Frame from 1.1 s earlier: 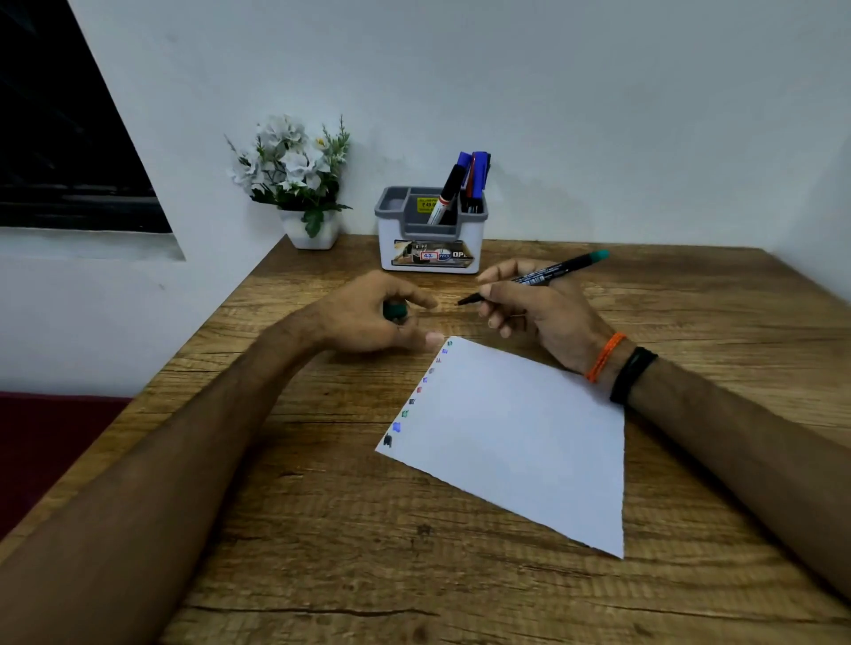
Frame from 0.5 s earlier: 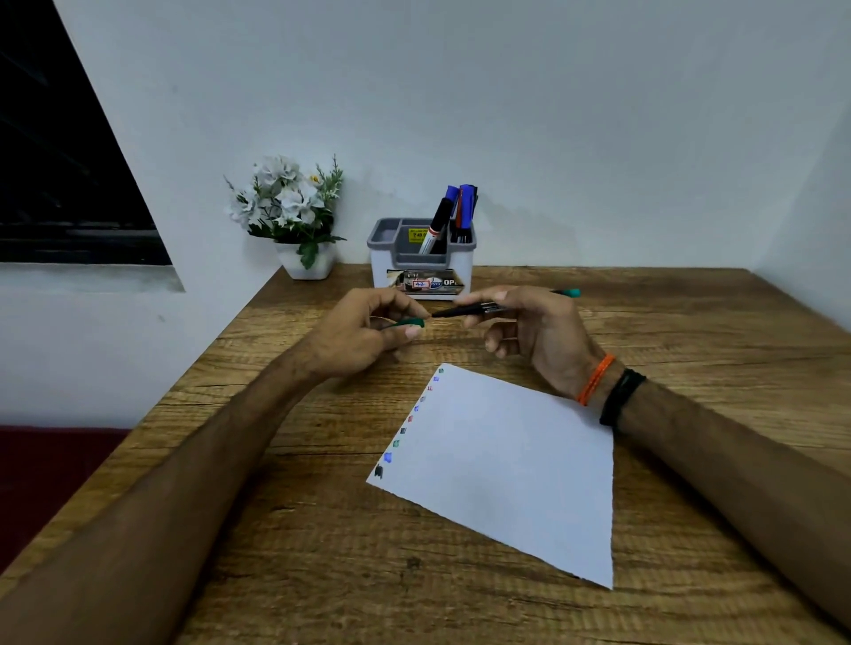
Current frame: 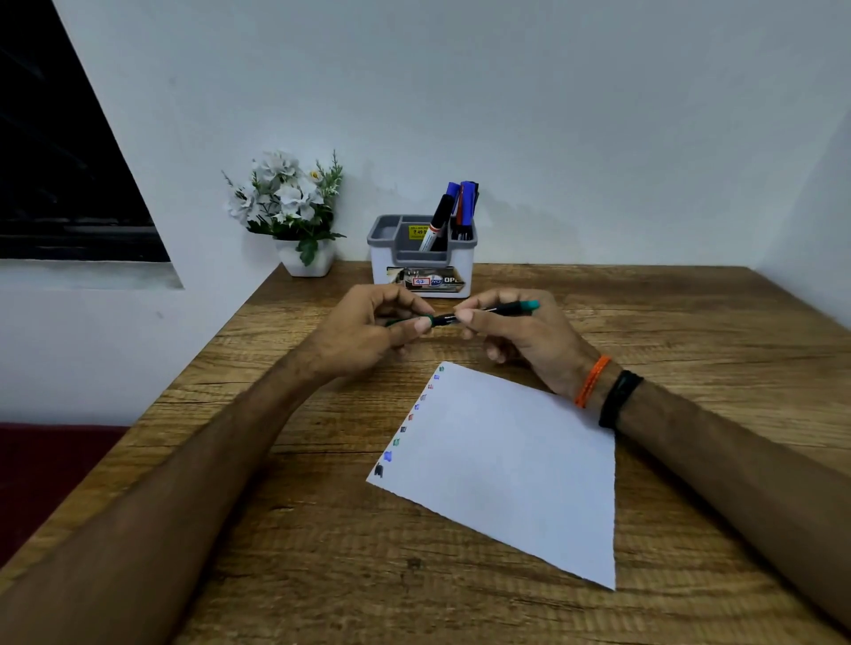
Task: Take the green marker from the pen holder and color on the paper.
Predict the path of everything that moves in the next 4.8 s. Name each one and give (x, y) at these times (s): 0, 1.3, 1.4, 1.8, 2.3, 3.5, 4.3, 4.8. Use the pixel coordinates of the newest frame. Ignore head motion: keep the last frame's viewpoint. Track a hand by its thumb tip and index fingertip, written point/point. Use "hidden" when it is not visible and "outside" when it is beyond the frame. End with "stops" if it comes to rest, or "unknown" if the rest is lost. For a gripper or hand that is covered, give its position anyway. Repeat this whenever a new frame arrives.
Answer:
green marker with black barrel: (468, 315) (452, 303) (449, 297) (437, 309) (446, 295) (461, 229) stops
green marker cap: (403, 322) (406, 301) (399, 294) (432, 257) (451, 249) (460, 202) (469, 203) (469, 203)
left hand: (427, 325)/(430, 316) (416, 281)/(420, 300) (414, 285)/(414, 285) (441, 280)/(403, 243) (431, 277)/(408, 261) (436, 328)/(418, 306) (433, 329)/(412, 312) (473, 429)/(448, 401)
right hand: (462, 312)/(457, 311) (467, 298)/(462, 309) (463, 298)/(458, 296) (433, 334)/(440, 214) (438, 303)/(447, 199) (462, 217)/(459, 173) (491, 273)/(482, 230) (474, 390)/(450, 374)

